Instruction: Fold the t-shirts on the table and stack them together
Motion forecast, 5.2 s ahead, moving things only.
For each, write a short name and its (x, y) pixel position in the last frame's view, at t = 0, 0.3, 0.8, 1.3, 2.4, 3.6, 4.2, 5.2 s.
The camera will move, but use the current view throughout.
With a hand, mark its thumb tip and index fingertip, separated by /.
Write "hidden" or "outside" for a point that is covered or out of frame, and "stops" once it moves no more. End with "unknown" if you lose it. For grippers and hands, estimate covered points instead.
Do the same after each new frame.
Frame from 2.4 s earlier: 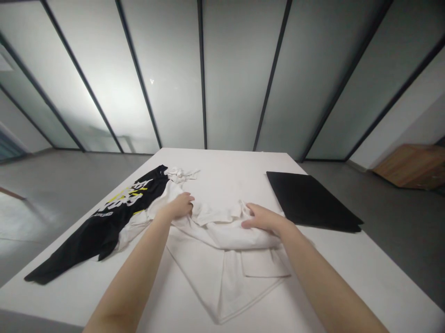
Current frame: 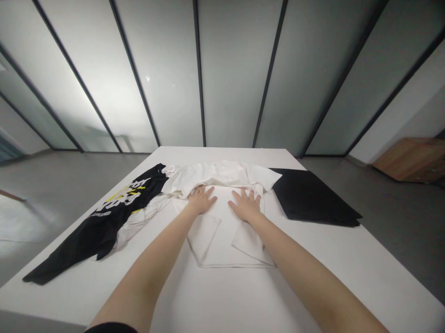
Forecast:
white t-shirt: (224, 205) (224, 198) (223, 197) (225, 218) (231, 226) (231, 227) (230, 228) (220, 234)
left hand: (216, 197)/(213, 188) (215, 189)/(213, 182) (210, 188)/(210, 186) (208, 216)/(211, 212) (207, 241)/(192, 248) (207, 240)/(196, 245) (204, 234)/(194, 241) (180, 249)/(169, 246)
right hand: (229, 202)/(234, 192) (228, 194)/(233, 186) (229, 194)/(233, 186) (237, 222)/(237, 208) (285, 211)/(288, 222) (270, 257)/(272, 253) (234, 201)/(234, 204) (240, 228)/(240, 215)

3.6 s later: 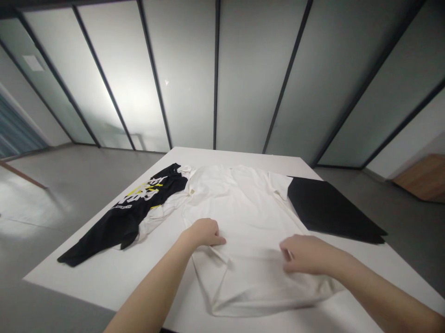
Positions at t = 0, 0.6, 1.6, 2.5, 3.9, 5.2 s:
white t-shirt: (247, 231) (244, 232) (236, 237) (236, 240) (239, 243) (243, 242)
left hand: (222, 242)/(212, 246) (220, 235)/(209, 242) (197, 248)/(186, 244) (234, 222)/(230, 213) (183, 189)/(182, 190) (194, 189)/(193, 191)
right hand: (288, 266)/(290, 262) (248, 205)/(248, 208) (255, 233)/(254, 220) (243, 225)/(244, 213) (295, 199)/(298, 194) (316, 193)/(330, 187)

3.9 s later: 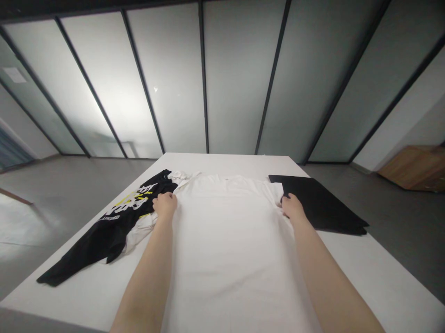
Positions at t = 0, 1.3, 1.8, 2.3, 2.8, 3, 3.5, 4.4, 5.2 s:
white t-shirt: (231, 245) (234, 244) (226, 245) (226, 244) (227, 248) (228, 254) (229, 257) (229, 251) (233, 252)
left hand: (173, 195)/(173, 196) (184, 195)/(183, 196) (183, 192)/(184, 191) (202, 197)/(202, 190) (213, 219)/(211, 209) (213, 229)/(210, 216) (221, 215)/(216, 205) (196, 198)/(195, 193) (198, 199)/(197, 193)
right hand: (283, 198)/(286, 192) (301, 190)/(314, 184) (241, 208)/(238, 203) (239, 212)/(237, 204) (241, 222)/(238, 213) (245, 234)/(243, 222) (236, 217)/(238, 208) (253, 196)/(252, 190) (281, 191)/(284, 187)

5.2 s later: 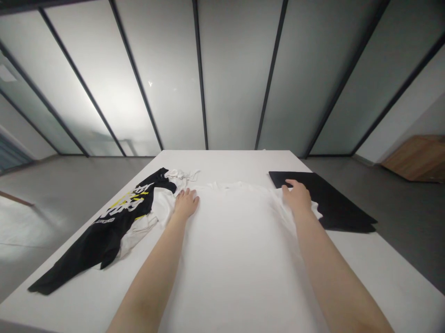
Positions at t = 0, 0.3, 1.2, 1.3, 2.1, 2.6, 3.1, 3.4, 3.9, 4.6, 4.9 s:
left hand: (196, 198)/(195, 192) (196, 198)/(194, 191) (197, 197)/(196, 191) (202, 198)/(201, 192) (206, 200)/(204, 192) (206, 200)/(205, 193) (205, 200)/(205, 193) (205, 200)/(205, 193) (206, 200)/(205, 192) (218, 193)/(213, 185) (211, 190)/(206, 183)
right hand: (282, 188)/(286, 184) (294, 195)/(293, 192) (253, 201)/(260, 192) (253, 200)/(259, 191) (252, 211)/(260, 200) (257, 211)/(259, 213) (258, 209)/(259, 216) (261, 208)/(262, 200) (256, 206)/(263, 198) (243, 197)/(247, 187) (243, 194)/(248, 186)

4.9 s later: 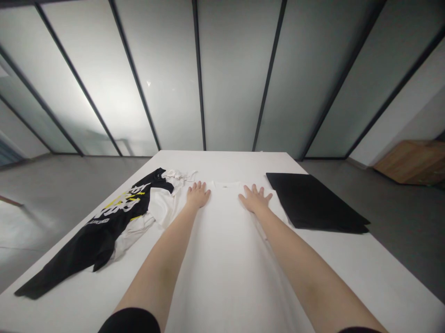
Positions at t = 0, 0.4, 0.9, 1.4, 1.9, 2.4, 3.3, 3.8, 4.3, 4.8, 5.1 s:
left hand: (208, 191)/(204, 184) (206, 203)/(195, 194) (207, 196)/(198, 188) (203, 194)/(199, 189) (183, 188)/(172, 185) (163, 189)/(163, 188) (195, 195)/(193, 191) (200, 199)/(198, 192) (202, 200)/(198, 192) (197, 193)/(191, 180) (199, 198)/(196, 190)
right hand: (240, 195)/(245, 187) (240, 194)/(245, 187) (242, 191)/(243, 191) (241, 201)/(248, 193) (251, 192)/(249, 191) (253, 193)/(249, 193) (250, 196)/(247, 195) (248, 197)/(245, 196) (244, 203)/(242, 198) (249, 195)/(248, 189) (250, 200)/(253, 197)

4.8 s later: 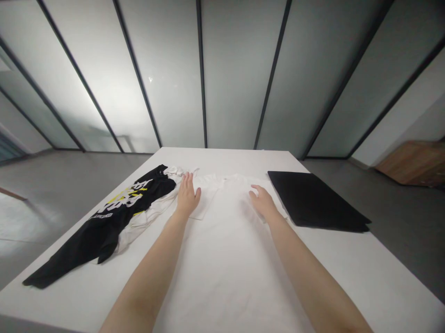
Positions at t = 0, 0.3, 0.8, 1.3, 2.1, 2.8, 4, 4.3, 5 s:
white t-shirt: (225, 244) (226, 245) (225, 244) (224, 244) (227, 245) (224, 234) stops
crumpled white garment: (138, 220) (138, 220) (138, 220) (138, 220) (138, 220) (138, 220) (142, 216) (144, 213) (145, 212)
left hand: (198, 190)/(193, 177) (200, 195)/(197, 187) (199, 193)/(193, 187) (198, 187)/(192, 182) (210, 211)/(201, 200) (211, 194)/(202, 186) (183, 186)/(179, 184) (182, 182)/(175, 181) (209, 202)/(202, 192)
right hand: (250, 193)/(250, 187) (251, 198)/(254, 195) (252, 200)/(255, 193) (252, 200)/(255, 194) (248, 203)/(250, 196) (236, 190)/(242, 184) (244, 189)/(242, 190) (243, 189)/(242, 190) (240, 192)/(240, 191)

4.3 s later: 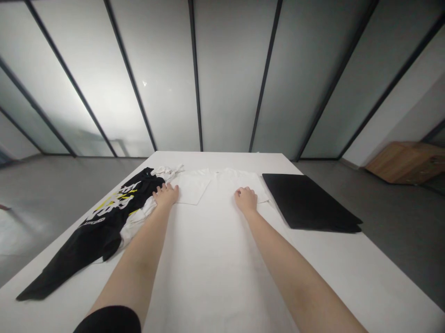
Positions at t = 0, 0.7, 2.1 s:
white t-shirt: (217, 237) (219, 238) (218, 227)
left hand: (176, 187)/(169, 186) (204, 207)/(197, 196) (197, 200)/(190, 191)
right hand: (238, 192)/(238, 193) (236, 195)/(236, 194) (233, 202)/(238, 193)

